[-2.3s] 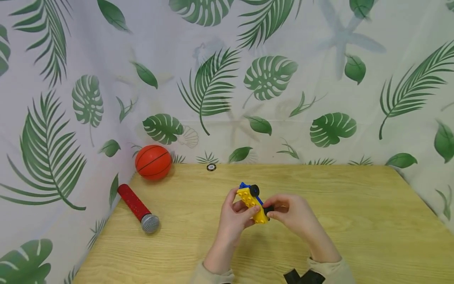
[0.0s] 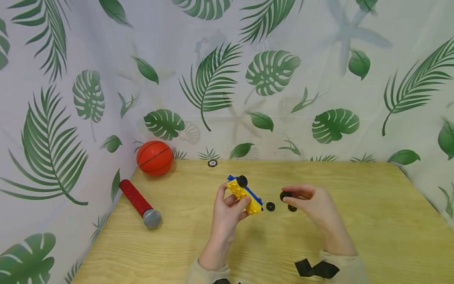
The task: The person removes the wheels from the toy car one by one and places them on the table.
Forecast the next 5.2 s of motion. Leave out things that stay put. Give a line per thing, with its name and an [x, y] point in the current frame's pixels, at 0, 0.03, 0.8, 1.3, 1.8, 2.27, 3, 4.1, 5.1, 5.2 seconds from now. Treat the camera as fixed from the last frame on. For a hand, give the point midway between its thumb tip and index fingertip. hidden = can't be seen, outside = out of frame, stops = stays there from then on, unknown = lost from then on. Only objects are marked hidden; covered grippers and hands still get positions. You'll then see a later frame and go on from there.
yellow and blue toy car: [245, 195] [245, 195] [239, 191] [239, 191] [239, 191] [241, 192] [242, 192] [248, 195] [262, 203] [263, 204]
black toy wheel: [286, 196] [287, 196] [311, 192] [313, 198] [311, 205] [311, 206] [310, 206] [310, 206] hidden hidden
black toy wheel: [242, 181] [242, 181] [236, 178] [236, 178] [237, 179] [238, 180] [241, 179] [249, 180] [268, 190] [270, 191]
left hand: [247, 184] [247, 184] [241, 181] [241, 182] [241, 183] [242, 183] [244, 183] [249, 184] [263, 191] [265, 191]
right hand: [285, 188] [287, 187] [308, 184] [310, 190] [310, 197] [309, 198] [311, 188] [304, 177] [280, 183] [279, 183]

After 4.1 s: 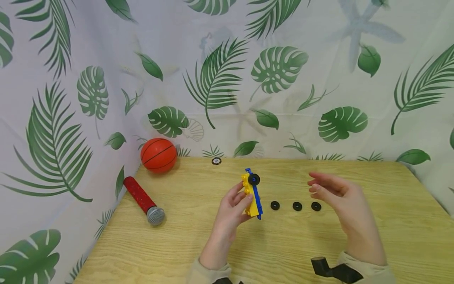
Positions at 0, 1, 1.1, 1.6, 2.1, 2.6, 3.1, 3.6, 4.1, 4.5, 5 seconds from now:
yellow and blue toy car: [253, 194] [267, 202] [268, 203] [271, 205] [271, 207] [270, 206] [269, 206] stops
black toy wheel: [254, 179] [273, 189] [275, 190] [278, 192] [281, 195] [281, 196] [281, 197] stops
left hand: [254, 183] [268, 190] [270, 190] [273, 192] [273, 195] [271, 193] [273, 194] [276, 197] [274, 199] [273, 198] [271, 196]
right hand: [310, 177] [285, 182] [284, 182] [281, 186] [279, 189] [280, 188] [279, 189] [279, 191] [277, 192] [277, 191] [278, 189]

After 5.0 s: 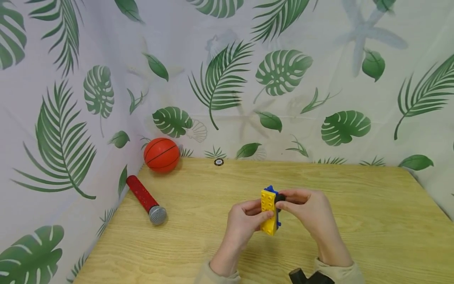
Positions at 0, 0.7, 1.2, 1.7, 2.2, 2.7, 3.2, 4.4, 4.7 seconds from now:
yellow and blue toy car: [270, 210] [264, 203] [259, 200] stops
black toy wheel: [280, 200] [301, 188] [322, 185] [333, 192] [337, 200] [335, 207] [335, 209] stops
left hand: [274, 198] [268, 193] [263, 191] [262, 191] [260, 190] stops
right hand: [281, 191] [301, 179] [319, 176] [332, 182] [336, 193] [334, 199] [335, 201] [334, 187] [326, 176]

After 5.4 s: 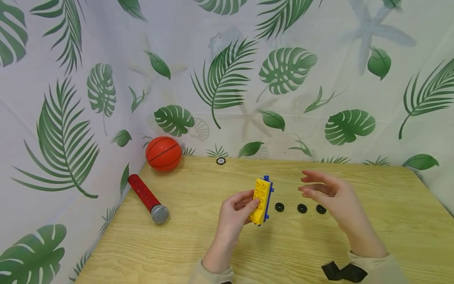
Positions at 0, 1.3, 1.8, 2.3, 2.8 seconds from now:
yellow and blue toy car: [262, 201] [272, 209] [274, 209] [273, 220] [270, 229]
left hand: [262, 190] [271, 198] [267, 202] [266, 213] [263, 220]
right hand: [302, 177] [288, 192] [291, 198] [290, 211] [285, 223]

